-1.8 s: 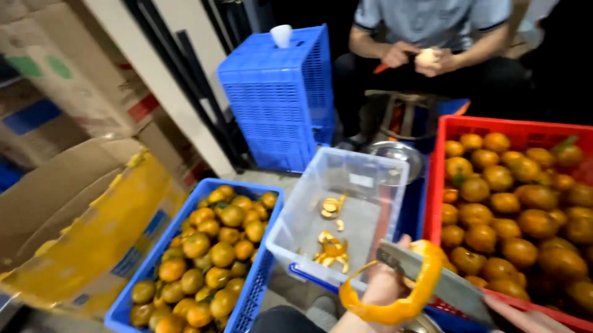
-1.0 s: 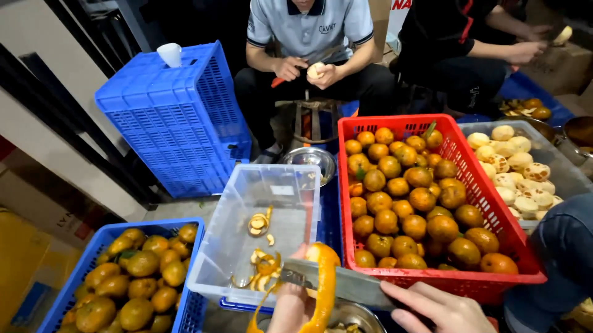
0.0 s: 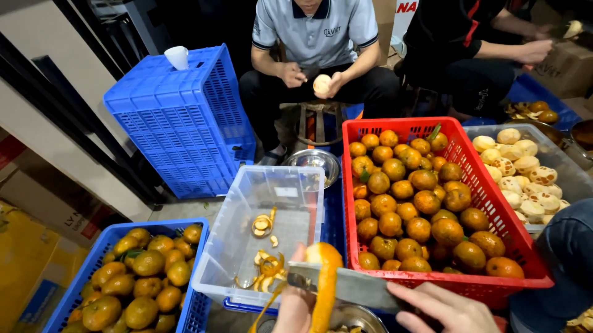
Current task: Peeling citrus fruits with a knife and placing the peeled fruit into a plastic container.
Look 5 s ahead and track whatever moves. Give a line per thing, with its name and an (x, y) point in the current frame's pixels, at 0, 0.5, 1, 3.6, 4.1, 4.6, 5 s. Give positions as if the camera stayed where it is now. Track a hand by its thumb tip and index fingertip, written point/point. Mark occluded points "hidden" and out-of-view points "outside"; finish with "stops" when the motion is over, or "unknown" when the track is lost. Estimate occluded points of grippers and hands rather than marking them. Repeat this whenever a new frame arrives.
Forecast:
steel kitchen knife: (354, 288) (355, 288) (352, 288) (329, 182) (329, 237) (329, 282) (333, 280)
partly peeled orange: (322, 264) (329, 274) (334, 270) (319, 276) (318, 264) (318, 262) (310, 259)
left hand: (303, 249)/(336, 253) (317, 256)/(339, 267) (313, 261)/(337, 254) (299, 258)/(327, 262) (297, 251)/(319, 254) (299, 250)/(310, 248) (308, 243)/(324, 249)
right hand: (400, 316)/(390, 285) (402, 316)/(390, 286) (393, 316)/(383, 286) (372, 217)/(360, 196) unknown

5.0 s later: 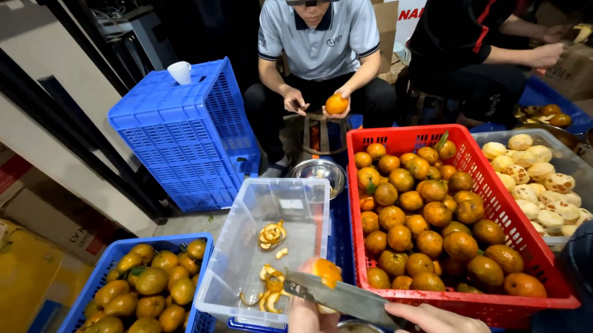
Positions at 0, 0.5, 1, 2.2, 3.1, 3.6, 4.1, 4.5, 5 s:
steel kitchen knife: (348, 300) (347, 291) (350, 302) (346, 301) (348, 308) (343, 307) (345, 313) (341, 302) (352, 308)
partly peeled orange: (323, 277) (340, 292) (320, 276) (333, 284) (328, 284) (335, 285) (328, 288) (332, 289) (320, 281)
left hand: (320, 261)/(338, 267) (321, 272)/(334, 262) (308, 256)/(324, 256) (313, 266)/(327, 261) (304, 269)/(328, 262) (309, 274)/(329, 255) (309, 268)/(325, 262) (312, 272)/(328, 261) (299, 261)/(322, 255)
right hand: (399, 331)/(384, 305) (396, 325)/(386, 299) (402, 331)/(390, 305) outside/(385, 306) (412, 332)/(390, 307) outside/(386, 307) outside/(388, 314) outside/(384, 307) (403, 330)/(394, 304)

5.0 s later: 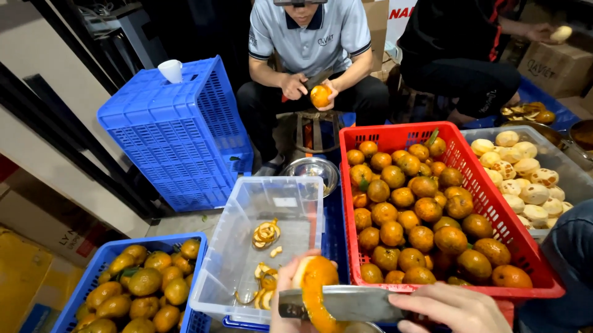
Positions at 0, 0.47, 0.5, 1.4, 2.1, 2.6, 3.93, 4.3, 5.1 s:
steel kitchen knife: (348, 304) (341, 298) (341, 296) (338, 293) (298, 230) (334, 245) (340, 289) (340, 281) (367, 235)
partly peeled orange: (316, 278) (320, 279) (324, 280) (317, 279) (251, 278) (295, 276) (309, 271) (328, 284) (342, 293)
curled orange peel strip: hidden hidden hidden hidden (309, 263) hidden hidden (298, 251) (298, 251)
left hand: (295, 259)/(318, 253) (301, 262)/(315, 254) (302, 268)/(318, 256) (307, 267)/(323, 258) (227, 265)/(258, 260) (270, 258)/(295, 249) (286, 254)/(310, 254) (298, 258)/(325, 259) (324, 263)/(348, 265)
right hand: (398, 324)/(389, 299) (389, 325)/(381, 300) (388, 324)/(379, 301) (389, 323)/(380, 286) (324, 262)/(306, 234) (364, 283)/(356, 262) (385, 322)/(375, 292) (383, 315)/(373, 276) (395, 273)/(390, 287)

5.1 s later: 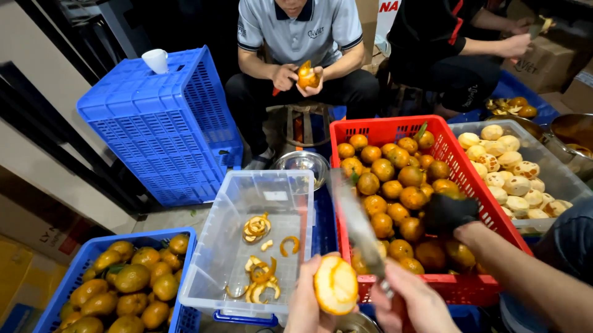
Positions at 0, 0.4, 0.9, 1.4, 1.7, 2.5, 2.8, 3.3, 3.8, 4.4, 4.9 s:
steel kitchen knife: (359, 227) (350, 306) (323, 291) (317, 290) (315, 283) (321, 279) (327, 280) (330, 254) (334, 291) (339, 291) (317, 297)
partly peeled orange: (335, 284) (307, 273) (307, 268) (317, 271) (328, 277) (328, 285) (316, 287) (339, 302) (287, 281) (294, 280) (306, 275)
left hand: (317, 255)/(341, 256) (284, 254)/(314, 253) (281, 253)/(302, 253) (293, 258)/(307, 257) (314, 258)/(322, 258) (304, 262)/(318, 252) (291, 261)/(315, 253) (322, 278)/(331, 267) (264, 264)/(284, 262) (266, 265)/(293, 262) (276, 263)/(302, 263)
right hand: (387, 263)/(382, 277) (358, 310)/(352, 318) (371, 322)/(360, 291) (363, 320)/(353, 287) (360, 316)/(350, 283) (365, 312)/(352, 282) (372, 312)/(357, 276) (378, 296)/(355, 268) (368, 319)/(349, 301) (367, 312)/(356, 312) outside/(347, 297)

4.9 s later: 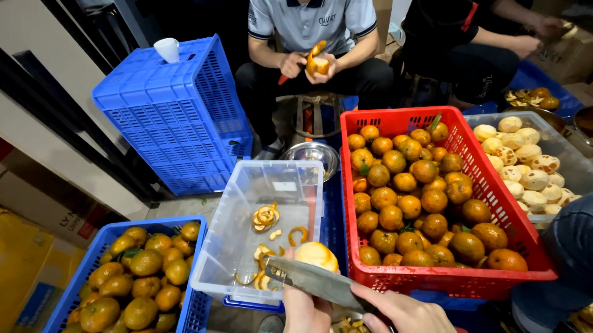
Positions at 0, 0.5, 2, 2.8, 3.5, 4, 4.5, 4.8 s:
steel kitchen knife: (324, 284) (327, 277) (357, 278) (327, 275) (330, 264) (332, 274) (336, 267) (333, 265)
partly peeled orange: (314, 263) (308, 262) (315, 258) (325, 252) (327, 259) (313, 252) (314, 254) (330, 264)
left hand: (284, 250)/(310, 250) (284, 246)/(304, 243) (293, 239)/(310, 239) (304, 247)/(318, 244) (304, 247)/(322, 243) (298, 242)/(306, 237) (303, 246)/(312, 238) (316, 246)/(328, 242)
right hand: (370, 321)/(354, 285) (373, 314)/(360, 279) (378, 297)/(365, 291) (371, 311)/(359, 278) (375, 302)/(363, 269) (381, 306)/(368, 275) (383, 301)/(370, 270) (384, 301)/(368, 271)

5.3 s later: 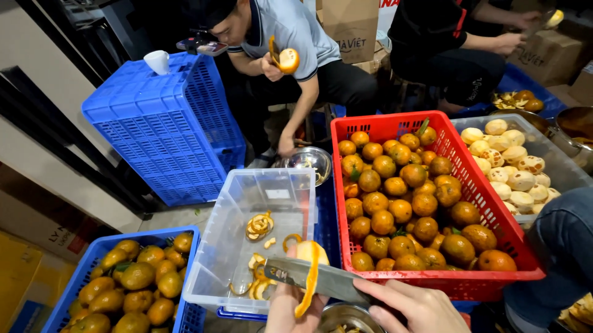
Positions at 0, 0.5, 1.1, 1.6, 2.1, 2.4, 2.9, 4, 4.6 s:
steel kitchen knife: (326, 280) (330, 275) (331, 281) (323, 272) (331, 274) (354, 242) (321, 291) (324, 274) (329, 287)
partly peeled orange: (309, 261) (310, 264) (304, 259) (329, 292) (297, 279) (313, 278) (315, 267) (335, 289) (316, 270)
left hand: (291, 248)/(308, 254) (292, 252)/(307, 247) (290, 239)/(305, 242) (321, 259)/(330, 253) (280, 264)/(292, 261) (294, 255)/(309, 250) (294, 250)/(312, 249) (317, 259)/(327, 257) (297, 247)/(314, 257)
right hand: (372, 309)/(358, 279) (378, 306)/(363, 277) (377, 307)/(364, 278) (371, 304)/(350, 263) (373, 306)/(360, 266) (386, 289)/(377, 259) (368, 318)/(357, 285) (371, 306)/(358, 273) (378, 317)/(365, 283)

